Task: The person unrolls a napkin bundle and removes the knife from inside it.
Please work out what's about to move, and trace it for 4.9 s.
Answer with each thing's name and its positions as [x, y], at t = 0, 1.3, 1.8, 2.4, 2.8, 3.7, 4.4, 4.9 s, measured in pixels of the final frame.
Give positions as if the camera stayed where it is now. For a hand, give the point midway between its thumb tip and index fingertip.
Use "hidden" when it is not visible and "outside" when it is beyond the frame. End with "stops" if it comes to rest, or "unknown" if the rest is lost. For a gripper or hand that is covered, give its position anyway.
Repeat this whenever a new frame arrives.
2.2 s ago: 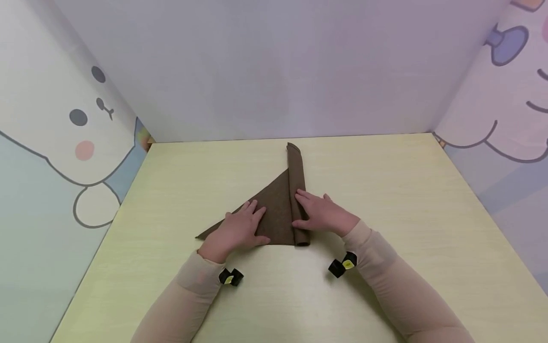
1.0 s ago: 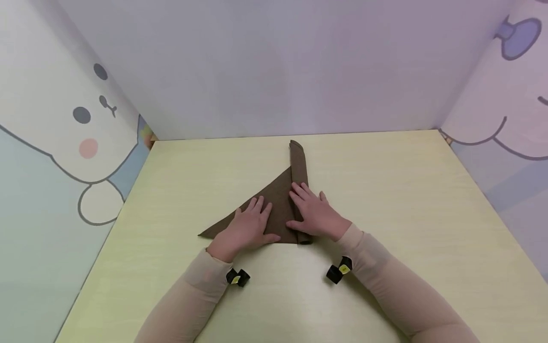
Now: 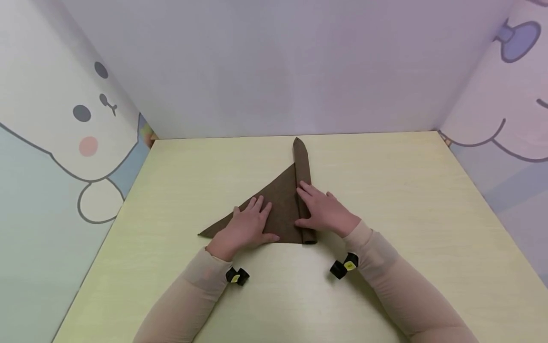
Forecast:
right hand: [297, 206] [305, 206] [309, 205] [306, 201] [292, 201] unknown

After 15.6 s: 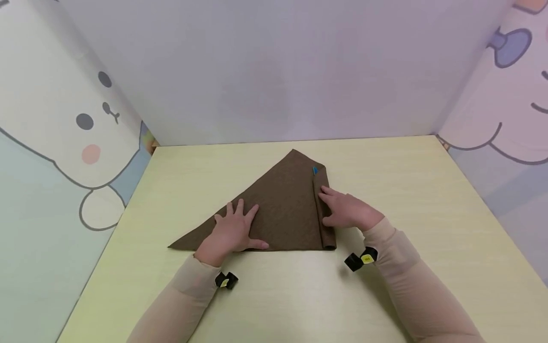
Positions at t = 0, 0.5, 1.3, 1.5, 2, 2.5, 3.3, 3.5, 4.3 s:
blue plastic knife: [315, 171] [315, 171] [314, 171] [315, 171] [318, 172] [321, 173] [326, 175] [328, 175] [333, 177]
left hand: [262, 226] [262, 227] [273, 229] [273, 230] unknown
right hand: [323, 207] [310, 208] [304, 216] [307, 217] [316, 217] [321, 217] [330, 216] [333, 215] [343, 213]

